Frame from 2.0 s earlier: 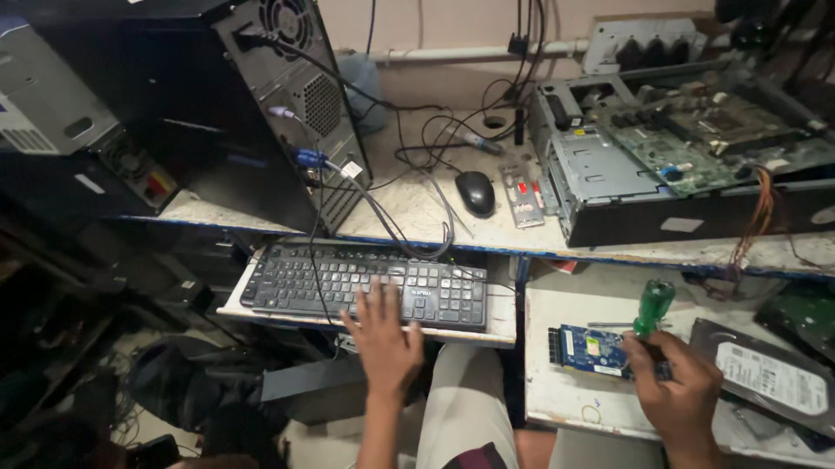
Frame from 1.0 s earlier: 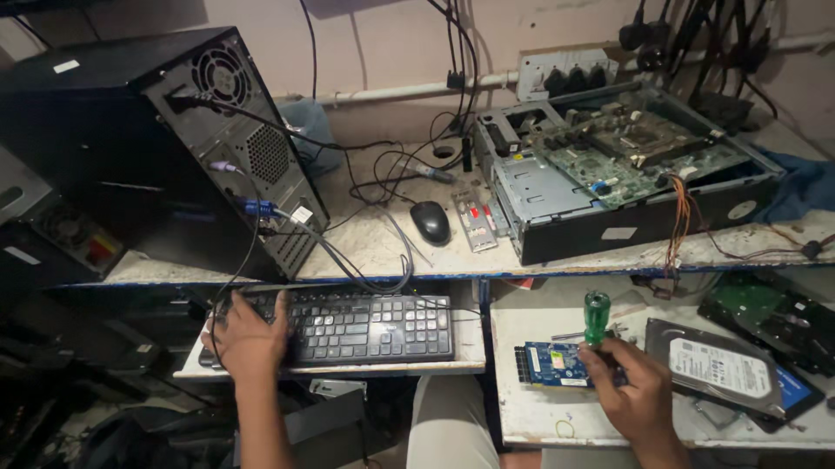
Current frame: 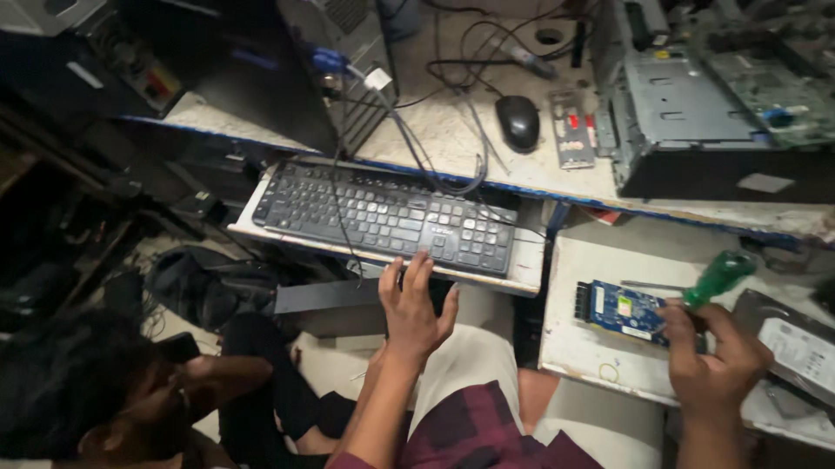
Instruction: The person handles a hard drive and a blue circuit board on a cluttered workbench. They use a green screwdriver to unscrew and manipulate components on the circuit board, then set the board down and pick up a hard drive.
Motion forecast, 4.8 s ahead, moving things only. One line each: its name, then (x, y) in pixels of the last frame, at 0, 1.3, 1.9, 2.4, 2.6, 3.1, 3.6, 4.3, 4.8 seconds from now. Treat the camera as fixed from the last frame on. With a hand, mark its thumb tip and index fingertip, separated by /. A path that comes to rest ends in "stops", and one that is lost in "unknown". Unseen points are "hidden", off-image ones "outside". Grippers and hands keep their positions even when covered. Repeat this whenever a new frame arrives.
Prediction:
green-handled screwdriver: (697, 297) (699, 290) (691, 288) (709, 300) (722, 298) (706, 283) (715, 219) (715, 240) (707, 238)
blue circuit board: (634, 314) (634, 314) (634, 314) (649, 321) (640, 321) (657, 335) (648, 317) stops
left hand: (454, 290)/(429, 259) (594, 327)/(584, 282) (466, 259)/(425, 212) (621, 317)/(633, 287) (611, 301)/(619, 272) (641, 354)/(639, 287) (657, 358)/(621, 269) (657, 353)/(632, 270) (658, 354)/(632, 269)
right hand: (674, 305)/(676, 304) (674, 303)/(687, 301) (670, 305)/(681, 300) (671, 310)/(683, 308) (680, 312)/(686, 307) (667, 318)/(674, 302) (702, 221)/(680, 188) (694, 226)/(761, 167) (687, 229)/(736, 169)

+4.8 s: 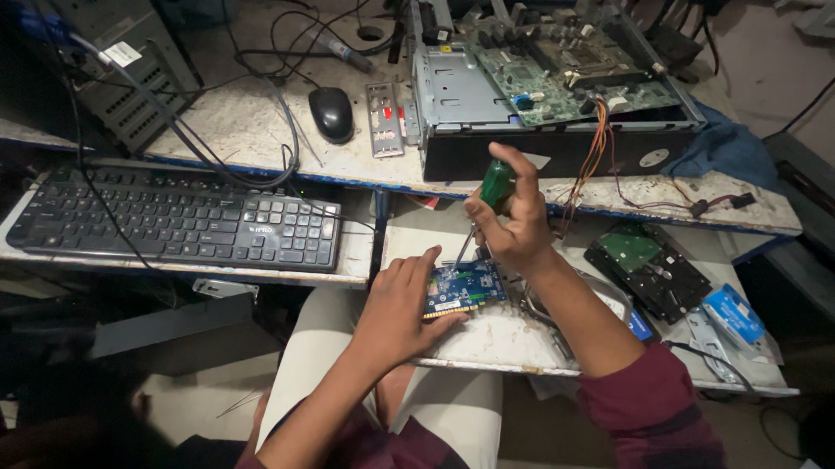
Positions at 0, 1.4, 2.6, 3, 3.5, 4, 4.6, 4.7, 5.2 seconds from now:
green-handled screwdriver: (484, 210) (480, 216) (483, 216) (484, 214) (483, 218) (474, 217) (467, 213) (467, 216) (474, 210)
left hand: (463, 321)/(435, 246) (460, 319)/(434, 246) (460, 318)/(437, 249) (459, 317)/(438, 250) (459, 317)/(438, 249) (462, 312)/(441, 257) (456, 316)/(434, 250) (454, 315)/(433, 252) (450, 259)/(459, 243)
right hand: (469, 204)/(495, 148) (498, 189)/(490, 174) (512, 183)/(511, 175) (501, 187)/(511, 173) (509, 187)/(508, 173) (480, 201)/(494, 170) (464, 213)/(476, 160) (464, 215)/(473, 164) (469, 217)/(462, 197)

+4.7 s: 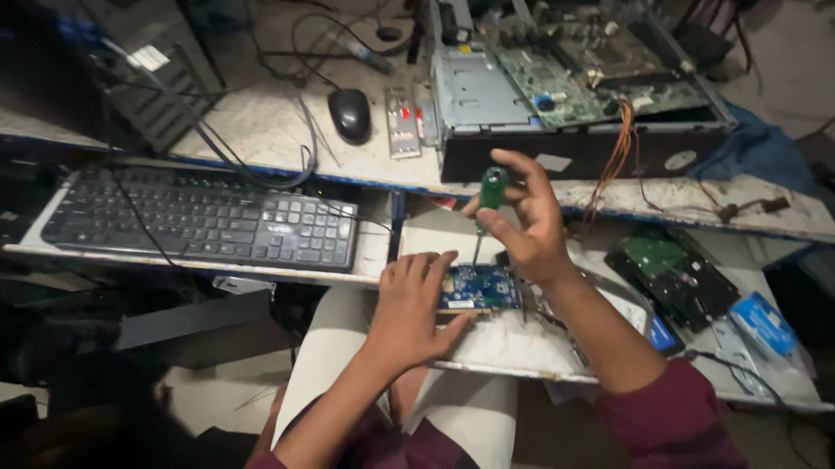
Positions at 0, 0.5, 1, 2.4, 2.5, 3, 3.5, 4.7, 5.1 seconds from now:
green-handled screwdriver: (485, 218) (492, 212) (519, 228) (493, 225) (494, 227) (490, 224) (490, 218) (489, 223) (488, 225)
left hand: (471, 317)/(450, 253) (467, 261)/(477, 245) (483, 263)/(477, 251) (470, 261)/(470, 255) (469, 260)/(470, 252) (471, 259)/(471, 246) (472, 258)/(480, 243) (470, 261)/(473, 248) (471, 264)/(473, 249)
right hand: (482, 217)/(492, 165) (487, 219)/(481, 199) (479, 213)/(480, 191) (451, 239)/(468, 211) (452, 239)/(469, 211) (452, 238)/(470, 199) (473, 218)/(501, 168) (462, 225)/(483, 179) (459, 228)/(479, 182)

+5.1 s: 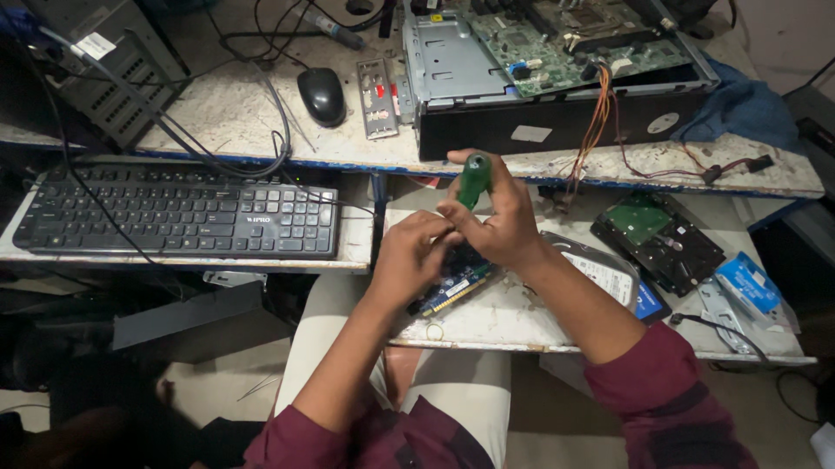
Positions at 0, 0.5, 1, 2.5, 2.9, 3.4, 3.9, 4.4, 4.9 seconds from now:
green-handled screwdriver: (467, 201) (452, 204) (463, 201) (470, 217) (492, 203) (492, 211) (498, 205) (502, 198) (472, 209)
left hand: (454, 241)/(455, 226) (450, 241)/(448, 222) (451, 238)/(453, 220) (452, 240)/(445, 218) (441, 260)/(443, 244) (444, 251)/(439, 249) (424, 240)/(420, 236) (422, 239)/(420, 231) (449, 323)/(395, 244)
right hand: (438, 205)/(455, 157) (440, 211)/(455, 165) (443, 205)/(448, 161) (435, 207)/(439, 172) (449, 189)/(462, 166) (446, 197)/(464, 169) (452, 190)/(471, 162) (464, 184)/(477, 156) (455, 211)/(501, 145)

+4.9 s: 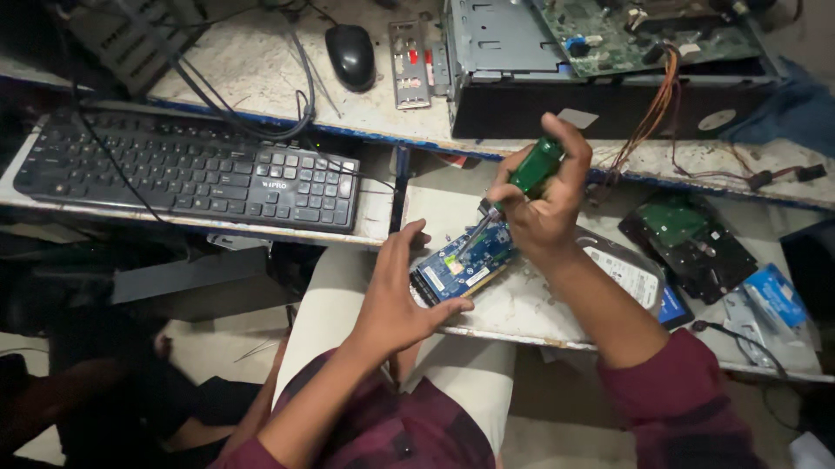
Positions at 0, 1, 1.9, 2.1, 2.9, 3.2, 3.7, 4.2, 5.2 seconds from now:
green-handled screwdriver: (509, 194) (477, 213) (480, 205) (471, 208) (473, 217) (468, 210) (463, 209) (479, 210) (449, 211)
left hand: (468, 310)/(419, 224) (464, 312)/(429, 225) (461, 311)/(431, 229) (460, 310)/(431, 229) (460, 310)/(436, 227) (459, 310)/(436, 228) (440, 265)/(443, 227) (454, 246)/(448, 233) (441, 247)/(450, 235)
right hand: (491, 195)/(548, 128) (479, 216)/(501, 147) (490, 194)/(502, 160) (491, 190)/(489, 172) (486, 212)/(497, 188) (493, 188)/(493, 175) (470, 194)/(468, 170) (448, 221)/(457, 152) (432, 234)/(443, 218)

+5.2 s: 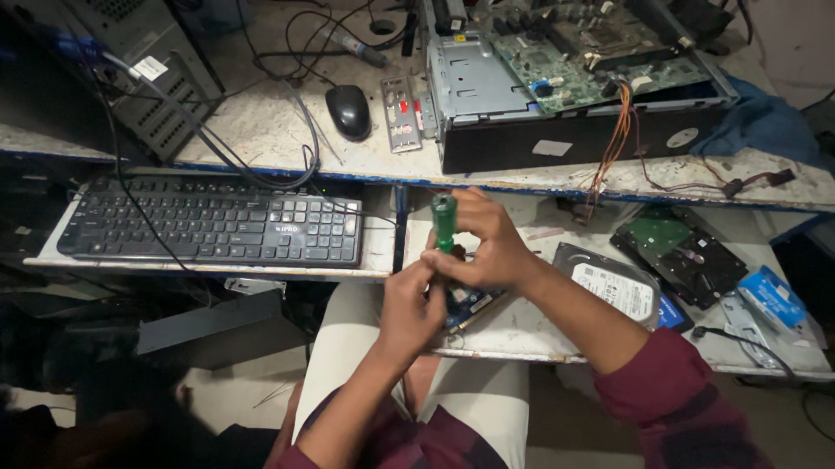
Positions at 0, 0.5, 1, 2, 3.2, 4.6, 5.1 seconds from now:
green-handled screwdriver: (445, 240) (449, 245) (469, 247) (465, 250) (546, 283) (557, 295) (540, 296)
left hand: (442, 273)/(449, 262) (442, 275)/(442, 265) (438, 280)/(443, 272) (447, 287)/(450, 273) (433, 306)/(439, 284) (428, 285)/(433, 270) (432, 293)/(439, 273)
right hand: (431, 262)/(440, 247) (430, 261)/(450, 255) (431, 262)/(447, 258) (428, 282)/(440, 258) (510, 276)/(528, 265) (533, 296)/(540, 274) (516, 300)/(520, 275)

